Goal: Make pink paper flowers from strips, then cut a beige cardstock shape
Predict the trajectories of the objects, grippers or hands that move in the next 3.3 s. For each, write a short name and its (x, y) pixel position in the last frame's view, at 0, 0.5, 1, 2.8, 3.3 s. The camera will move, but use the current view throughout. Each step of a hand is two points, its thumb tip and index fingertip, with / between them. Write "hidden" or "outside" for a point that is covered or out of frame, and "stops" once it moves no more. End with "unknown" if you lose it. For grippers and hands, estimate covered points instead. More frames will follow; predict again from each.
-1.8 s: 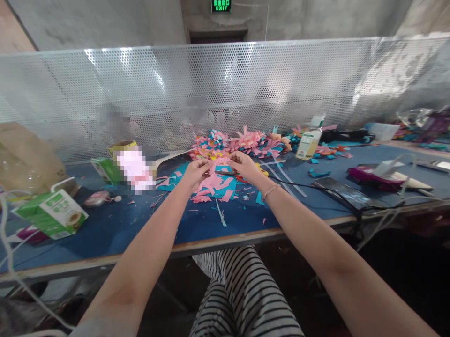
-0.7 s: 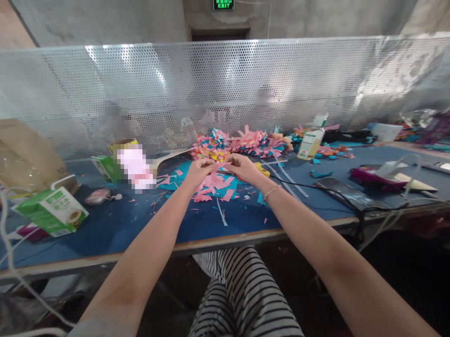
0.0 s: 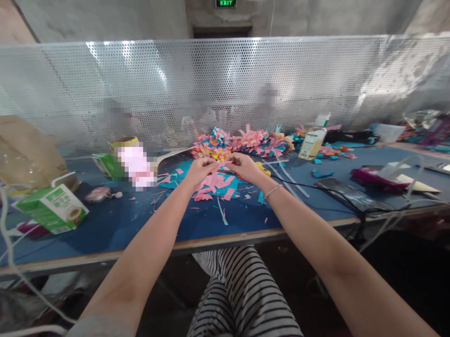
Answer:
yellow hot glue gun: (262, 168) (262, 168) (262, 168) hidden (244, 146)
small pink paper flower: (219, 164) (219, 164) (219, 164) (208, 164) (209, 163)
left hand: (220, 164)/(218, 166) (219, 164)/(217, 167) (219, 164)/(218, 166) (209, 163)/(208, 165) (211, 163)/(208, 165)

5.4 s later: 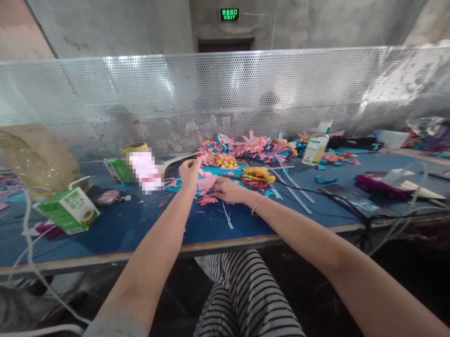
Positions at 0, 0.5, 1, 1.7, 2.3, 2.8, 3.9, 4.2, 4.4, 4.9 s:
small pink paper flower: (199, 161) (200, 160) (202, 161) (211, 165) (213, 165) (216, 165) (219, 166) stops
pink paper strip: hidden (215, 190) (217, 189) (225, 172) (225, 169) (226, 165) stops
left hand: (199, 161)/(201, 163) (201, 161)/(202, 163) (203, 161)/(204, 163) (211, 163)/(210, 166) (214, 164)/(212, 166) (215, 164)/(212, 167) (219, 166)/(217, 169) stops
right hand: (212, 194)/(208, 193) (215, 195)/(212, 193) (216, 194)/(214, 195) (227, 171)/(226, 174) (226, 175)/(227, 169) (230, 167)/(231, 165) (231, 168)/(227, 171) (230, 167)/(229, 167) (230, 165)/(231, 165) (230, 164)/(234, 163)

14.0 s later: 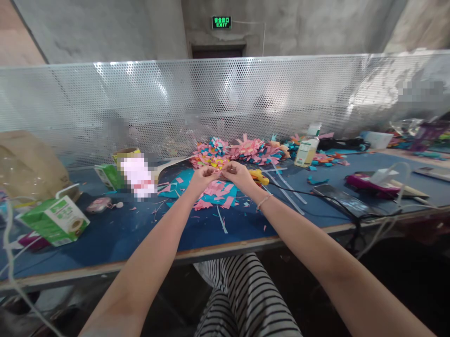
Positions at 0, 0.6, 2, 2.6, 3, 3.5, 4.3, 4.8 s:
yellow hot glue gun: (257, 176) (257, 176) hidden (236, 159) (236, 160) (237, 158) (254, 177) (254, 177)
small pink paper flower: (219, 173) (218, 173) (209, 172) (211, 173) (211, 173) (212, 173) (197, 168) (200, 170)
left hand: (223, 174)/(217, 173) (221, 175)/(215, 171) (211, 173)/(204, 170) (211, 175)/(207, 171) (211, 175)/(206, 171) (211, 175)/(206, 171) (200, 167)/(194, 167) (203, 169)/(197, 169)

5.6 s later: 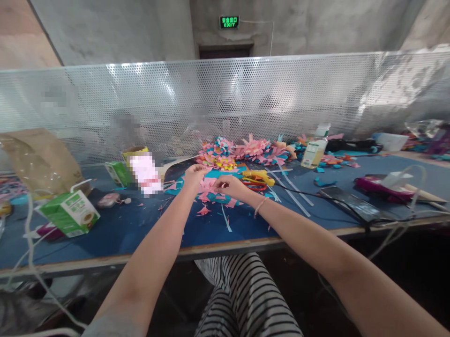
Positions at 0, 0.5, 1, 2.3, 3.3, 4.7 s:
small pink paper flower: (209, 168) (214, 170) (219, 172) stops
pink paper strip: (216, 188) (219, 174) (221, 174) stops
left hand: (213, 168)/(205, 168) (216, 171)/(210, 169) (220, 172)/(214, 170) (220, 172)/(214, 171) stops
right hand: (214, 190)/(214, 189) (226, 172)/(230, 169) (223, 173)/(228, 175) stops

